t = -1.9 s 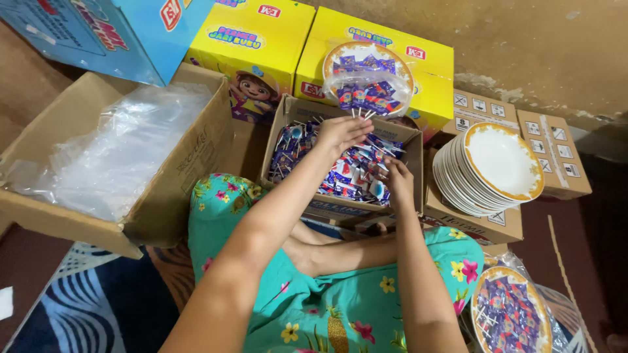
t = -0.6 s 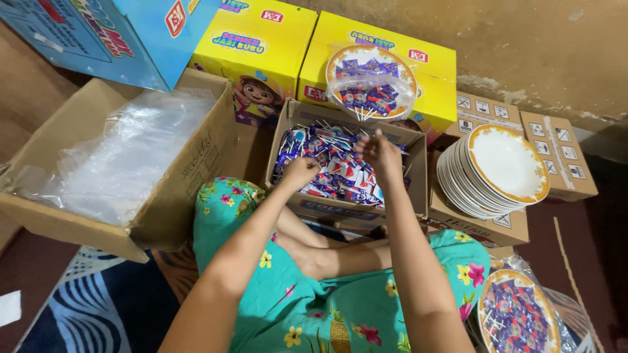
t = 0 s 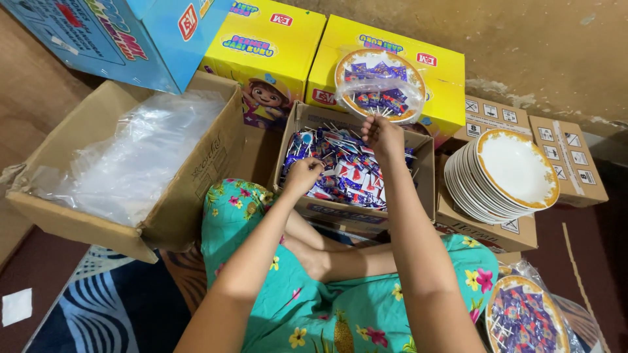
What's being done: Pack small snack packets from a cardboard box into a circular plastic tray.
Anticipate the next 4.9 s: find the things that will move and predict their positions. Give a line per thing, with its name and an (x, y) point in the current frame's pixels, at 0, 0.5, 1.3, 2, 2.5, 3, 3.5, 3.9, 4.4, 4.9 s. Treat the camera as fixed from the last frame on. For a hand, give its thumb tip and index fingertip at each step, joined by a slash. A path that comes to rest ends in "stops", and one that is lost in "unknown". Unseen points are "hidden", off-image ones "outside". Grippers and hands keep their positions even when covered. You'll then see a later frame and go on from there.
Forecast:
fanned bunch of purple lollipop packets: hidden hidden hidden hidden hidden hidden (328, 151) (337, 146) (341, 160) (343, 153)
left hand: (320, 169)/(324, 167) (321, 168)/(323, 166) (319, 169)/(321, 168) (321, 196)/(327, 188) (324, 184)/(325, 180) (329, 183)/(329, 174) (330, 159)/(325, 154) (339, 153)/(338, 142) (341, 162)/(344, 159) (343, 158)/(349, 150)
right hand: (377, 114)/(368, 119) (382, 99)/(374, 105) (374, 102)/(370, 111) (376, 201)/(372, 187) (371, 203)/(367, 191) (350, 185)/(347, 170) (359, 173)/(358, 163) (375, 156)/(375, 153) (376, 152)/(377, 142) (370, 154)/(369, 148)

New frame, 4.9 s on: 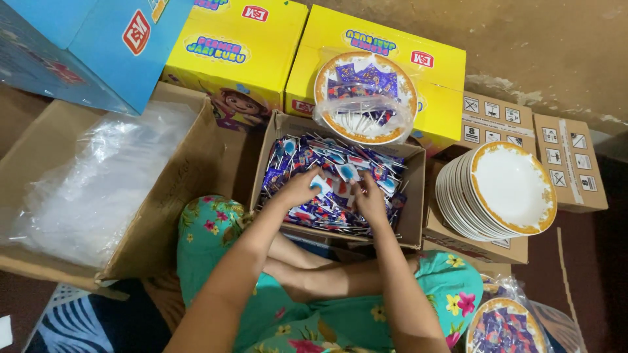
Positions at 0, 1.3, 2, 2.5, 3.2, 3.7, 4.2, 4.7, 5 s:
fanned bunch of purple lollipop packets: (320, 185) (311, 170) (320, 171) (324, 167) (335, 165) (339, 163) stops
left hand: (320, 193)/(326, 181) (312, 172)/(307, 159) (326, 171)/(325, 166) (328, 172)/(323, 162) (333, 180)/(332, 172) (334, 187)/(333, 177) (337, 188)/(334, 177) (335, 185)/(334, 174) (334, 183)/(333, 174)
right hand: (350, 182)/(351, 176) (350, 181)/(353, 180) (345, 175)/(344, 176) (338, 179)/(339, 178) (337, 178)/(338, 179) (338, 176)/(338, 179) (339, 177)/(340, 182) (367, 181)/(369, 174) (376, 193)/(382, 177)

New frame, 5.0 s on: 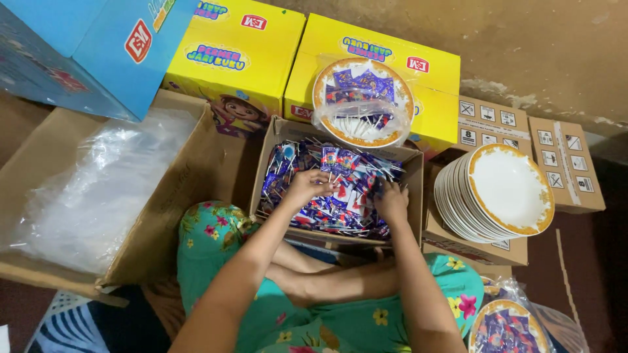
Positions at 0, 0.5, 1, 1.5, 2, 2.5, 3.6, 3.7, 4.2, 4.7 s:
right hand: (375, 196)/(381, 179) (371, 185)/(370, 189) (372, 175)/(363, 171) (356, 182)/(361, 173) (348, 177)/(352, 178) (349, 175)/(354, 174) (377, 174)/(390, 159) (375, 172)/(389, 158) (375, 182)/(381, 181) (380, 175)/(377, 179)

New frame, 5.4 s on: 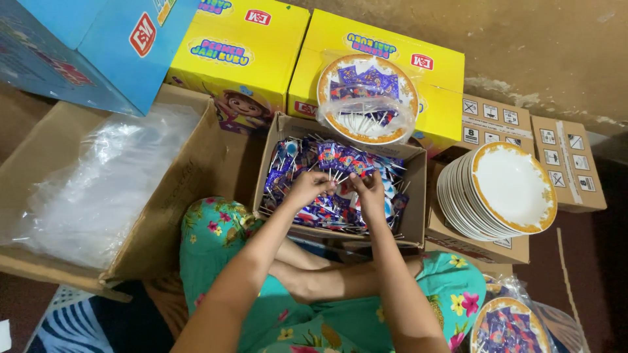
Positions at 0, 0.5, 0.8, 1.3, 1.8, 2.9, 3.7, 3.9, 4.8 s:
fanned bunch of purple lollipop packets: (343, 160) (345, 168) (352, 149) (361, 124) (366, 125) (365, 123) (368, 121) (367, 120) (366, 110)
left hand: (334, 185)/(335, 181) (336, 198)/(336, 196) (346, 178)/(349, 175) (363, 146)/(363, 147) (362, 145)/(360, 146) (347, 141)/(348, 140) (345, 140)/(341, 138) (341, 153)/(347, 138) (350, 147)/(358, 134)
right hand: (350, 174)/(359, 171) (402, 175)/(387, 174) (393, 174)/(378, 175) (384, 174)/(372, 176) (375, 141)/(371, 157) (361, 136)/(350, 147) (363, 139)/(367, 130) (348, 147)/(348, 127) (367, 137)/(365, 124)

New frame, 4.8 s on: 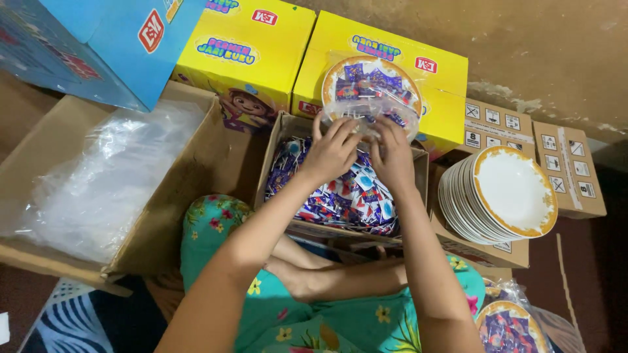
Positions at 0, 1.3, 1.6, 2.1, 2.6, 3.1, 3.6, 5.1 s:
purple lollipop packet: hidden (356, 182) (355, 178) (389, 177) (389, 142) (384, 111) (375, 108) hidden
left hand: (354, 148)/(362, 135) (315, 181)/(317, 179) (307, 180)/(307, 177) (332, 188)/(332, 186) (316, 173)/(316, 172) (309, 173)/(307, 172) (308, 173)/(307, 171) (358, 119)/(348, 115)
right hand: (372, 138)/(370, 125) (359, 188)/(360, 178) (353, 182)/(359, 183) (377, 195)/(376, 192) (387, 167)/(386, 166) (380, 122)/(379, 120) (378, 110)/(377, 109) (370, 200)/(367, 196)

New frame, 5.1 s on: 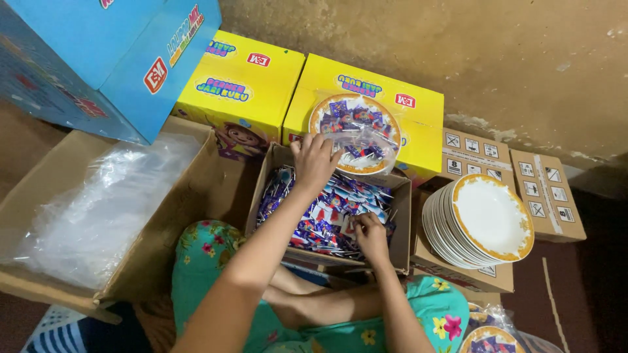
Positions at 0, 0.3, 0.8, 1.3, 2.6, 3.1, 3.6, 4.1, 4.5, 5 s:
purple lollipop packet: hidden hidden hidden hidden (357, 195) (356, 195) (357, 194) (357, 192) (358, 151) (358, 145)
left hand: (340, 152)/(330, 148) (342, 171)/(338, 155) (340, 187)/(343, 171) (307, 212)/(306, 199) (312, 221)/(316, 211) (311, 226)/(303, 201) (306, 226)/(300, 205) (303, 229)/(300, 209) (301, 200)/(299, 194) (300, 195)/(306, 187)
right hand: (355, 225)/(352, 222) (360, 222)/(356, 219) (362, 225)/(363, 220) (367, 210)/(380, 197) (339, 216)/(338, 212) (359, 212)/(372, 201) (337, 220)/(337, 213) (356, 200)/(355, 198) (353, 162)/(352, 158) (356, 170)/(347, 155)

